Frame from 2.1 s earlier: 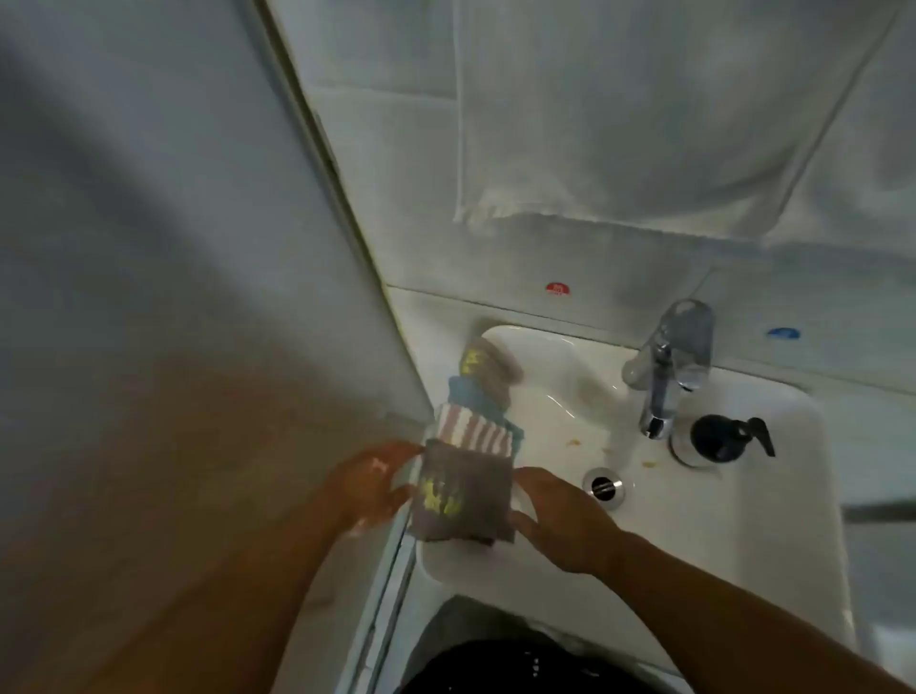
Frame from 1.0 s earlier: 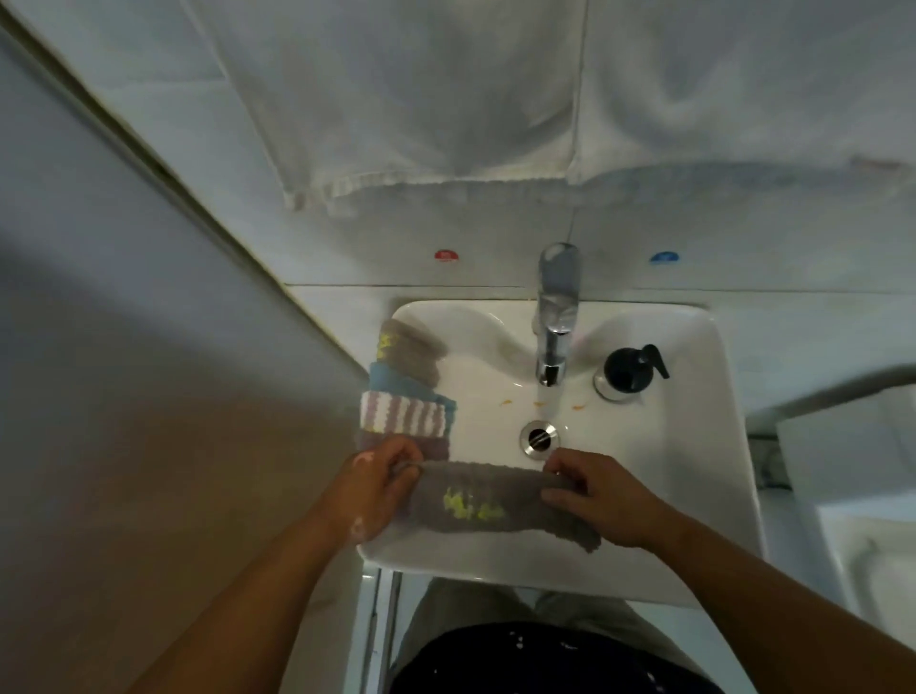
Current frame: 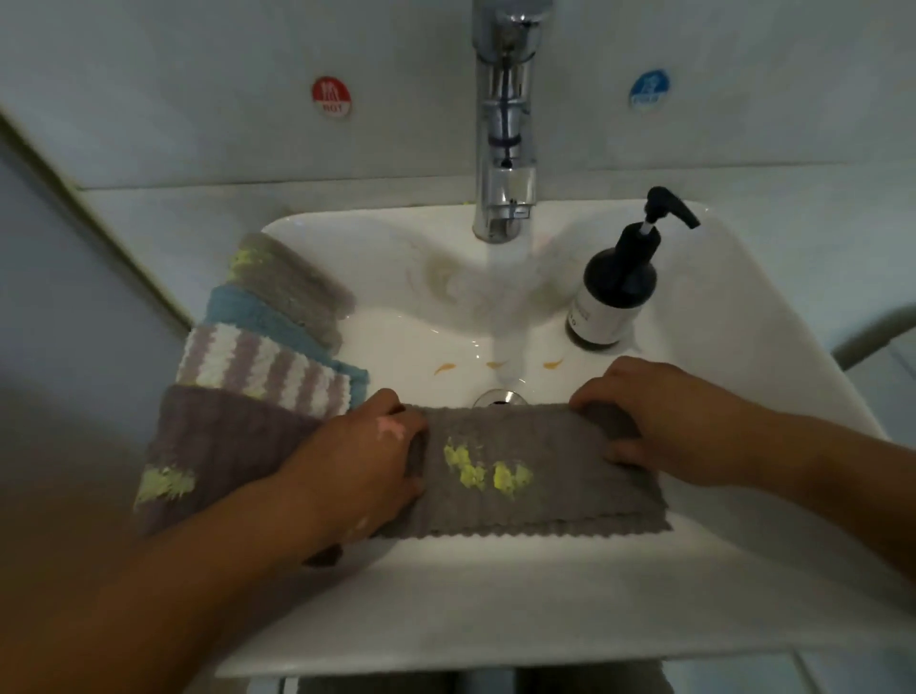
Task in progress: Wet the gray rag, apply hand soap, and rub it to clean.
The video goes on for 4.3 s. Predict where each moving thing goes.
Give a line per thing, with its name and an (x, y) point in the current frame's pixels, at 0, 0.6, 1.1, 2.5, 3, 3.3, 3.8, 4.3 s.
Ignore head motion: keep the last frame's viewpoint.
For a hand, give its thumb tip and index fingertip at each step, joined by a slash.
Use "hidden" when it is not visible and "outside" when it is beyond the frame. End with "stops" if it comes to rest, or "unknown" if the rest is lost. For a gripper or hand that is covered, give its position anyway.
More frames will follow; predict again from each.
left hand: (430, 475)/(434, 415) (430, 482)/(435, 409) (427, 482)/(431, 405) (433, 467)/(437, 395) stops
right hand: (599, 448)/(563, 400) (504, 90)/outside (502, 26)/outside outside outside outside outside outside

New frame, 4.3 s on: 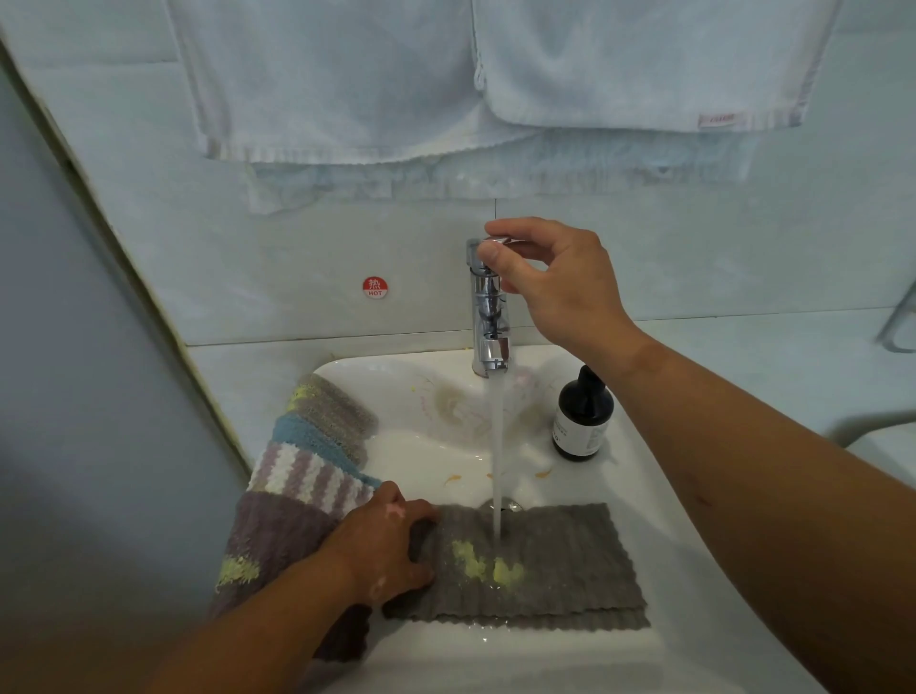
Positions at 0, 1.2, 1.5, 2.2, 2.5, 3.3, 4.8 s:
dark pump soap bottle: (582, 415) (573, 433) (572, 440) (571, 518) (565, 537) (561, 514) (601, 418)
right hand: (482, 244)/(486, 228) (570, 454)/(591, 378) (557, 460)/(554, 391) (558, 539)/(503, 422) (550, 561)/(484, 465) (548, 540)/(492, 433) (542, 587)/(515, 510)

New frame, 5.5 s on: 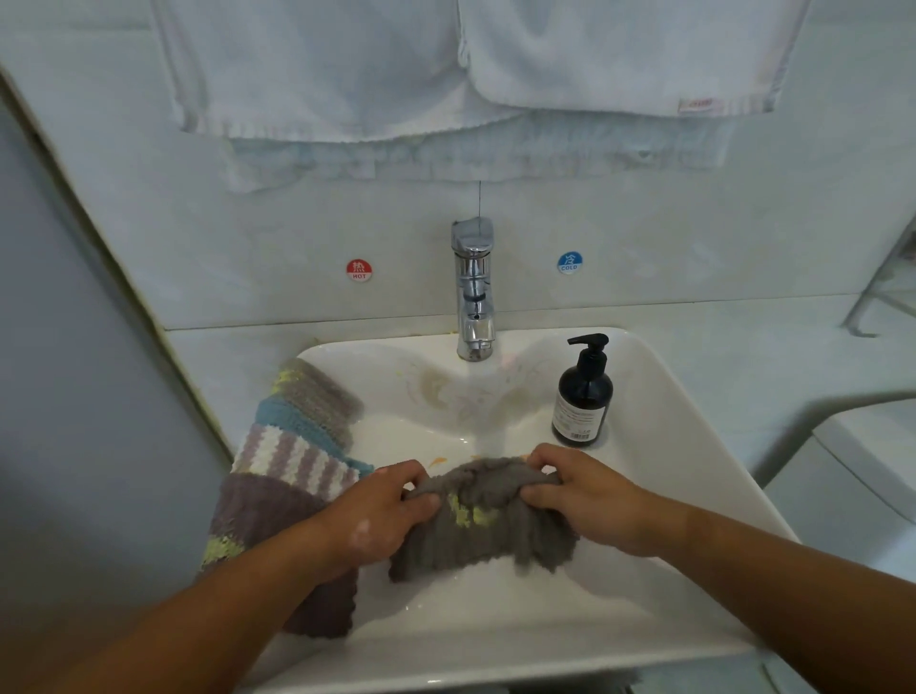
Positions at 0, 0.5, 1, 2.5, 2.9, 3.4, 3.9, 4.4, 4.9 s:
gray rag: (482, 515) (458, 424) (476, 423) hidden hidden (467, 422) (483, 410) (470, 416) (481, 420)
left hand: (438, 494)/(428, 509) (441, 393)/(449, 401) (459, 408)/(469, 415) (442, 393)/(454, 398) (447, 398)/(461, 404) (452, 392)/(464, 394) (468, 406)/(479, 412) (449, 384)/(456, 381) (466, 407)/(470, 408)
right hand: (520, 486)/(524, 489) (465, 390)/(455, 395) (481, 397)/(467, 403) (468, 403)/(460, 416) (465, 405)/(459, 416) (473, 414)/(465, 432) (483, 394)/(477, 399) (475, 418)/(465, 426) (481, 404)/(477, 404)

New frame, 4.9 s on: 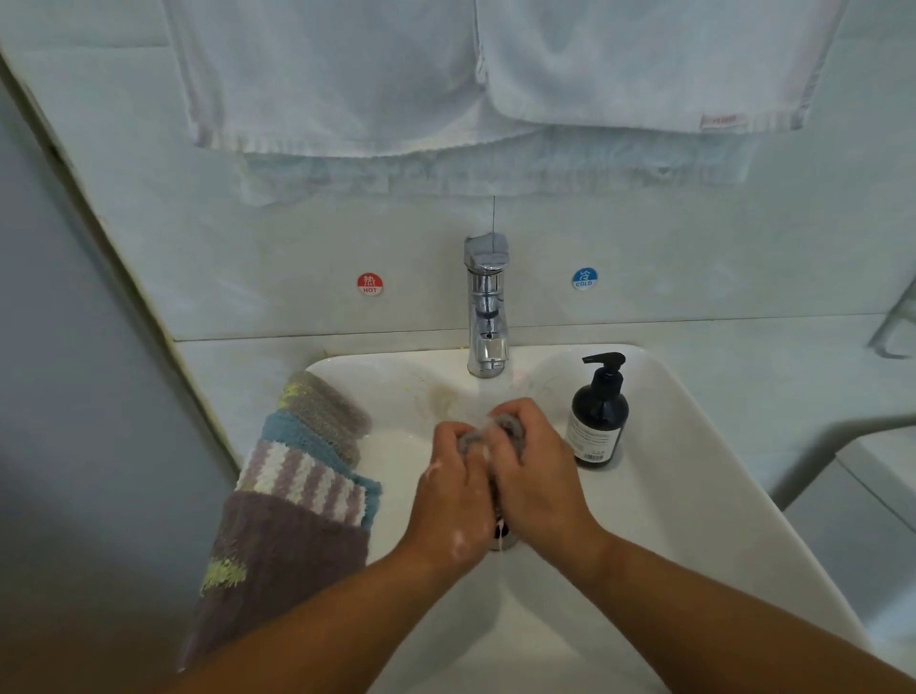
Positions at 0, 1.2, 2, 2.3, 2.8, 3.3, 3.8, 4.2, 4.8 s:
left hand: (477, 427)/(481, 428) (469, 410)/(473, 407) (475, 423)/(479, 427) (468, 422)/(475, 422) (494, 434)/(500, 425) (467, 417)/(472, 408) (485, 439)/(489, 435) (480, 438)/(485, 430) (469, 428)/(474, 414)
right hand: (493, 424)/(488, 425) (495, 430)/(489, 443) (485, 422)/(481, 425) (485, 436)/(478, 438) (515, 417)/(509, 416) (491, 446)/(487, 462) (500, 429)/(493, 429) (503, 423)/(498, 424) (494, 448)/(491, 459)

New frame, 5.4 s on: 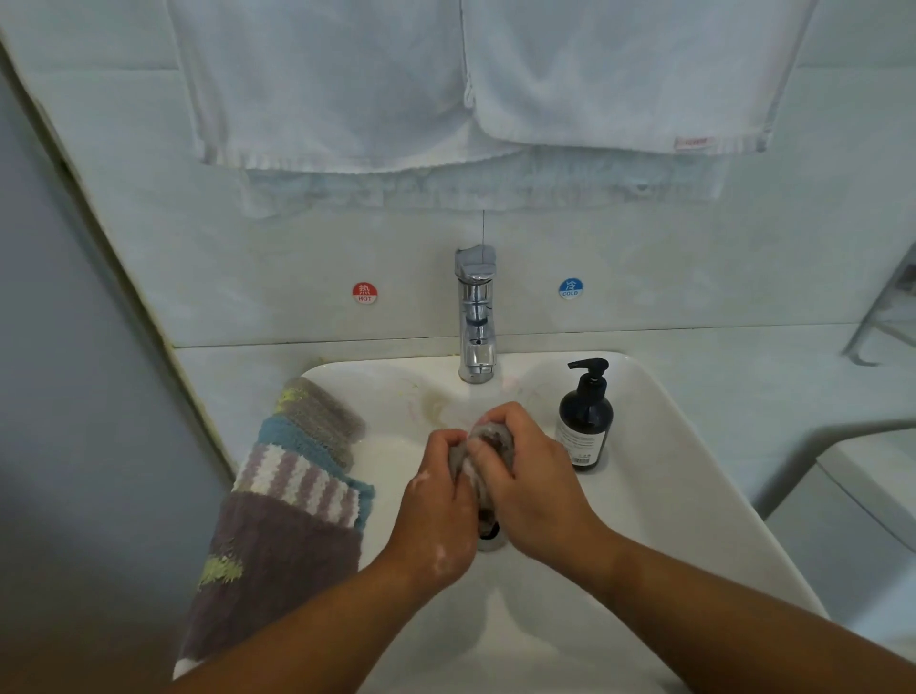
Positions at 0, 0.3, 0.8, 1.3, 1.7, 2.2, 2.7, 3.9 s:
gray rag: (484, 461) (468, 451) (482, 470) (489, 463) (486, 486) (477, 457) (468, 465) (484, 441)
left hand: (472, 451)/(476, 437) (402, 412)/(408, 401) (445, 440)/(449, 429) (453, 455)/(445, 420) (470, 440)/(477, 433) (450, 421)/(454, 411) (446, 408)/(452, 415) (469, 429)/(478, 433)
right hand: (473, 436)/(473, 431) (513, 418)/(519, 430) (495, 428)/(499, 428) (494, 443)/(490, 424) (480, 422)/(478, 424) (499, 402)/(490, 402) (469, 429)/(471, 448) (487, 401)/(480, 418)

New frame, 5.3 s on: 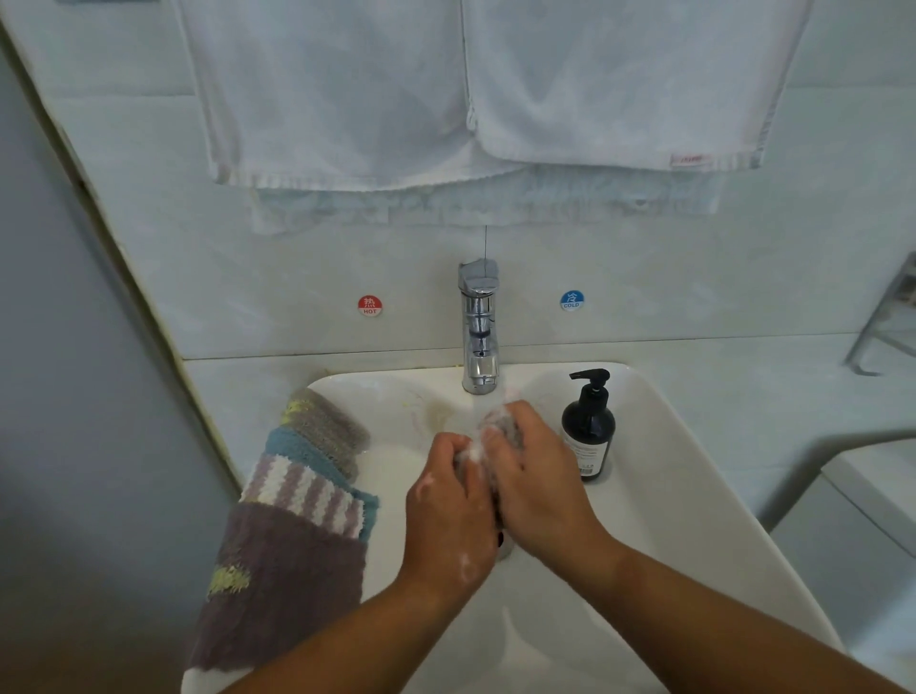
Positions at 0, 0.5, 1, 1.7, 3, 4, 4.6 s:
gray rag: (488, 446) (492, 481) (483, 490) (492, 474) (479, 490) (482, 487) (489, 472)
left hand: (471, 441)/(479, 446) (475, 450)/(477, 445) (461, 451)/(473, 442) (467, 449)/(479, 455) (457, 456)/(467, 459) (453, 451)/(462, 447) (467, 457)/(476, 458)
right hand: (490, 421)/(488, 437) (502, 444)/(499, 465) (500, 465)/(493, 481) (504, 449)/(494, 458) (476, 466)/(474, 480) (480, 472)/(482, 489) (496, 429)/(489, 444)

